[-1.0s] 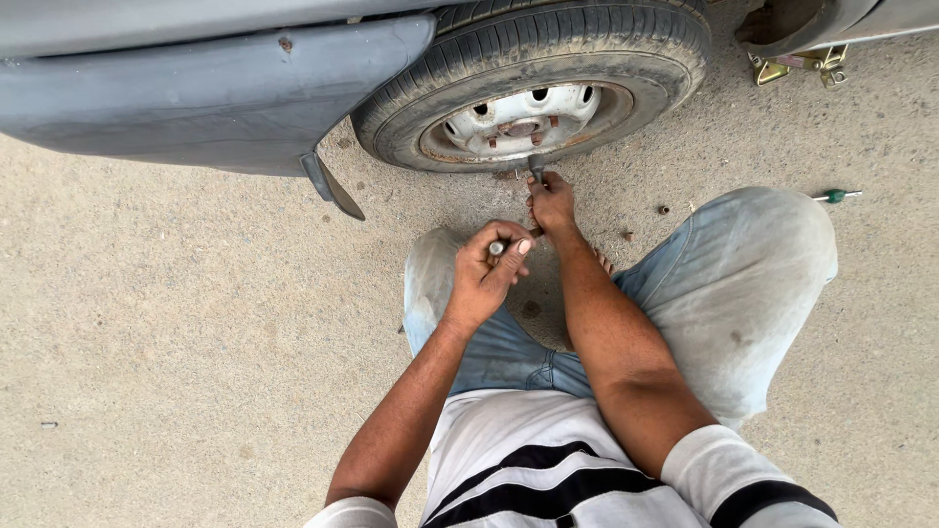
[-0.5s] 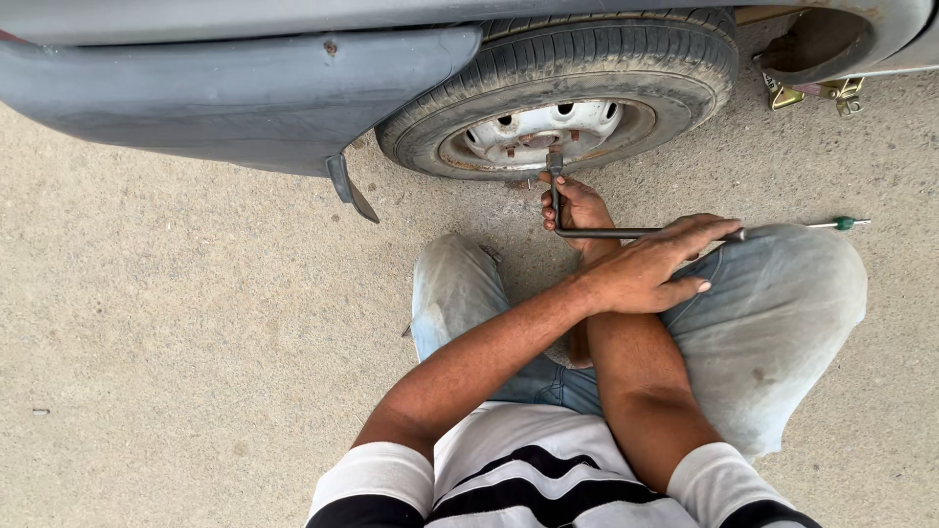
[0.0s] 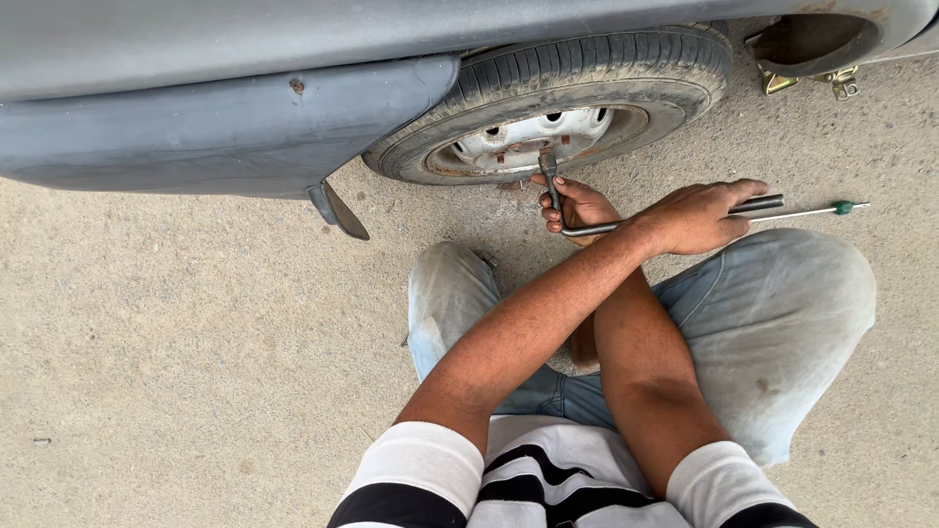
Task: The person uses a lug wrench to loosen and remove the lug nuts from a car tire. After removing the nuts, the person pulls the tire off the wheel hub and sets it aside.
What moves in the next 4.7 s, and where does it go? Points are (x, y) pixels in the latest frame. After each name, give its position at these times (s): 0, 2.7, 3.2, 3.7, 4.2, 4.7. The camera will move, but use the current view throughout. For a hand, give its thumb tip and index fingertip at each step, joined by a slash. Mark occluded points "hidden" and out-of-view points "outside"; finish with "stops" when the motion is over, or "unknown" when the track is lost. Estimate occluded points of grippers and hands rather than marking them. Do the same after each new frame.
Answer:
L-shaped steel lug wrench: (602, 229) (487, 235) (524, 237) (448, 262) (470, 249) (486, 250)
right hand: (561, 177)/(537, 179) (391, 261)/(403, 263) (407, 259)/(415, 246) (489, 262)/(492, 238) (571, 215)/(579, 206) (572, 245)/(570, 236)

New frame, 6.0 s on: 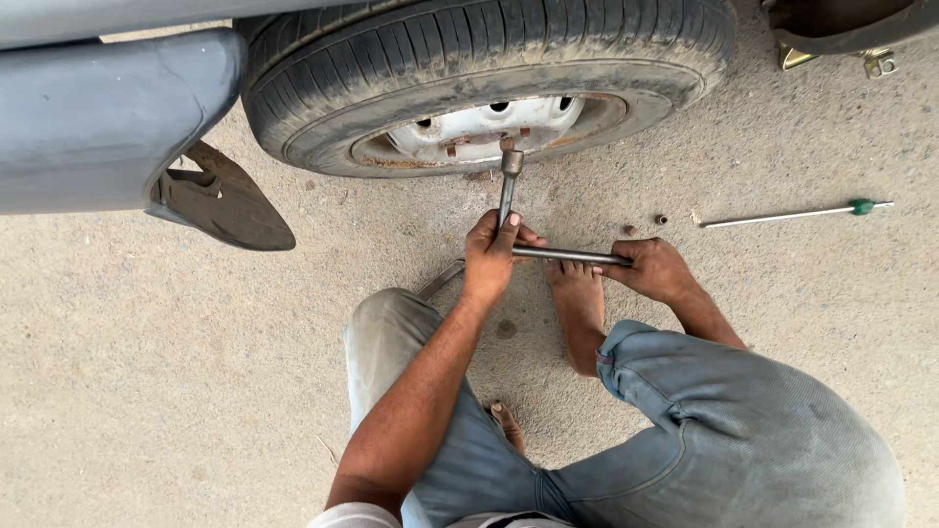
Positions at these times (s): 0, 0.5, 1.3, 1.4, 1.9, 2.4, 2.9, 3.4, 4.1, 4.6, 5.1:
L-shaped steel lug wrench: (540, 252) (557, 248) (567, 233) (567, 233) (514, 215) (489, 235) (479, 255) (475, 239) (479, 260) (534, 281) (556, 244)
left hand: (516, 210)/(524, 218) (517, 214)/(523, 225) (531, 183)/(535, 194) (531, 186)/(539, 197) (536, 265)/(531, 249) (434, 272)/(434, 240) (426, 257)/(420, 222) (525, 222)/(505, 206) (527, 242)/(508, 230) (521, 238)/(522, 238) (513, 188)/(520, 195)
right hand: (597, 269)/(618, 265) (638, 272)/(657, 263) (785, 215)/(744, 260) (708, 255)/(718, 284) (321, 343)/(340, 310) (546, 50)/outside (591, 82)/outside (568, 69)/outside (680, 92)/(739, 23) (597, 251)/(588, 252) (673, 248)/(672, 252)

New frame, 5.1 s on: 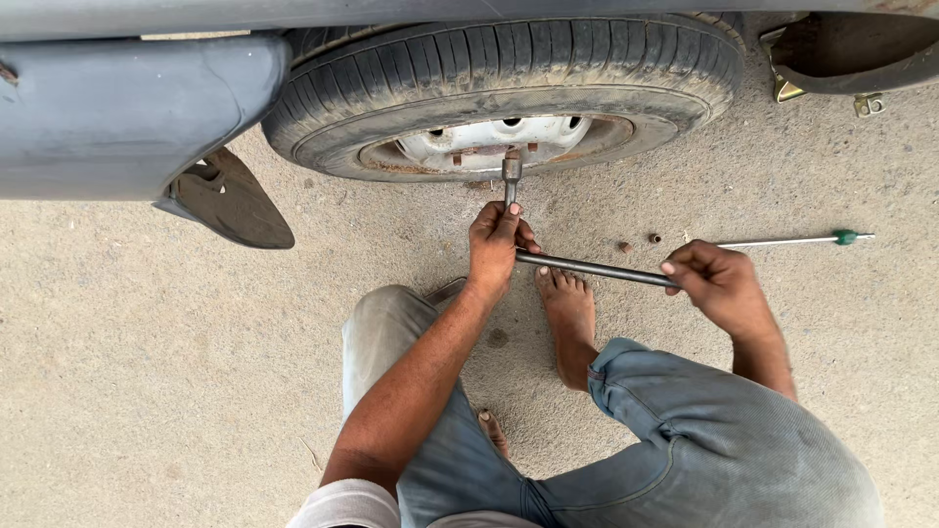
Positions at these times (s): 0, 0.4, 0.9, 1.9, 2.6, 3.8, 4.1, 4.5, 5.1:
L-shaped steel lug wrench: (555, 261) (575, 254) (527, 192) (479, 231) (473, 241) (512, 266) (527, 263) (557, 252) (516, 180)
left hand: (515, 204)/(521, 211) (534, 190)/(538, 202) (542, 236)/(523, 223) (439, 239)/(430, 219) (525, 220)/(503, 218) (521, 242)/(524, 254) (507, 218)/(513, 225) (517, 201)/(524, 210) (530, 194)/(533, 203)
right hand: (669, 269)/(668, 273) (824, 244)/(754, 263) (327, 317)/(351, 292) (530, 79)/outside outside/(630, 465) (585, 299)/(569, 234) (599, 294)/(619, 293) (702, 267)/(699, 261) (453, 367)/(495, 337)

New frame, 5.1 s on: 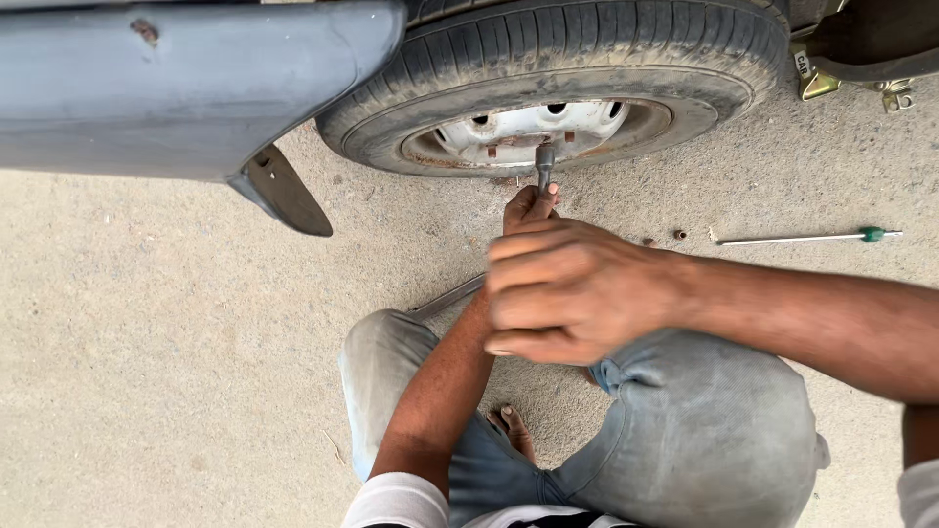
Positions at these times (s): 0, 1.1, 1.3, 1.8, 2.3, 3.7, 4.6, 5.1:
L-shaped steel lug wrench: (543, 183) (504, 262) (509, 249) (492, 249) (527, 256) (587, 254) (531, 211) (498, 254)
left hand: (550, 199)/(551, 208) (451, 274)/(438, 247) (457, 271)/(452, 235) (548, 226)/(520, 215) (548, 262)/(536, 264) (546, 212)/(552, 216) (538, 370)/(549, 340) (454, 269)/(459, 254)
right hand: (501, 350)/(539, 322) (611, 54)/outside (618, 69)/(653, 10) (628, 106)/(650, 54) (687, 156)/(690, 158) (755, 252)/(742, 269) (351, 331)/(316, 293) (583, 288)/(589, 288)

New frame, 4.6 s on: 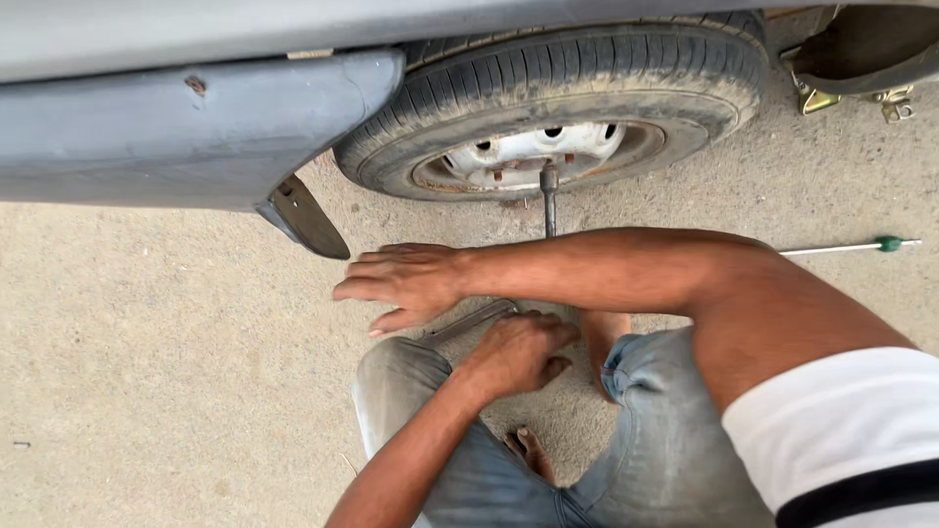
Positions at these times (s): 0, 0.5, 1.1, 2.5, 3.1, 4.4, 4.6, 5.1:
L-shaped steel lug wrench: (550, 213) (515, 256) (515, 254) (570, 270) (589, 264) (481, 277) (502, 262) (510, 266)
left hand: (558, 370)/(568, 340) (472, 272)/(476, 257) (540, 264)/(524, 242) (546, 227)/(550, 229) (552, 213)/(554, 222) (546, 292)/(534, 277) (546, 340)/(541, 307) (486, 253)/(471, 242)
right hand: (376, 331)/(342, 294) (598, 290)/(604, 290) (593, 282)/(593, 280) (645, 293)/(662, 286) (800, 258)/(739, 274) (462, 317)/(453, 280) (527, 247)/(541, 231) (525, 226)/(545, 238)

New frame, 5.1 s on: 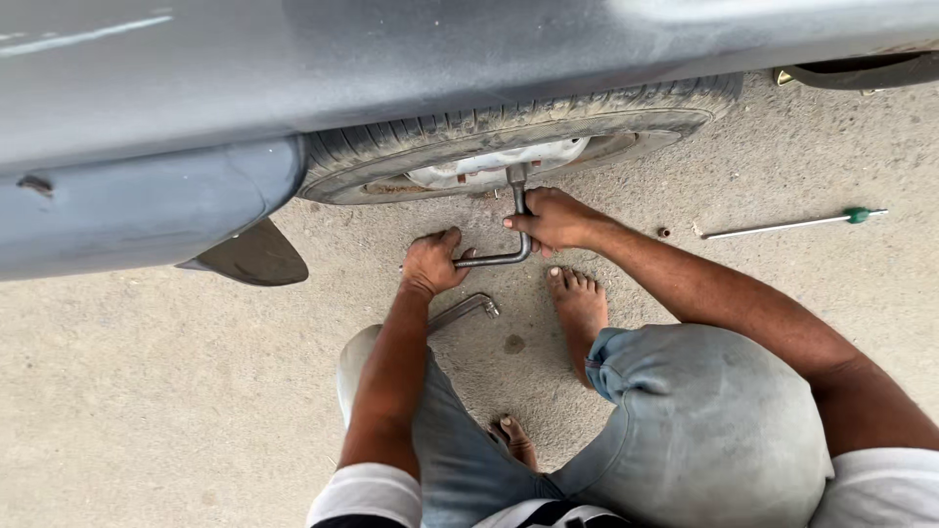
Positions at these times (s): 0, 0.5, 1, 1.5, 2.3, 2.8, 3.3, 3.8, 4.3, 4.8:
L-shaped steel lug wrench: (496, 260) (490, 250) (495, 259) (497, 255) (540, 276) (571, 272) (583, 248) (586, 253) (559, 253) (508, 214)
left hand: (472, 246)/(456, 235) (551, 221)/(526, 217) (546, 247)/(527, 237) (539, 265)/(527, 255) (533, 239)/(516, 257) (543, 234)/(530, 250) (548, 200)/(539, 222) (544, 190)/(537, 204) (553, 185)/(548, 204) (508, 355)/(522, 326)
right hand: (509, 220)/(531, 231) (572, 207)/(580, 217) (585, 228)/(586, 234) (587, 251)/(586, 247) (623, 284)/(628, 302) (691, 265)/(704, 283) (683, 218)/(680, 235) (771, 225)/(734, 246) (570, 389)/(616, 344) (312, 339)/(303, 312)

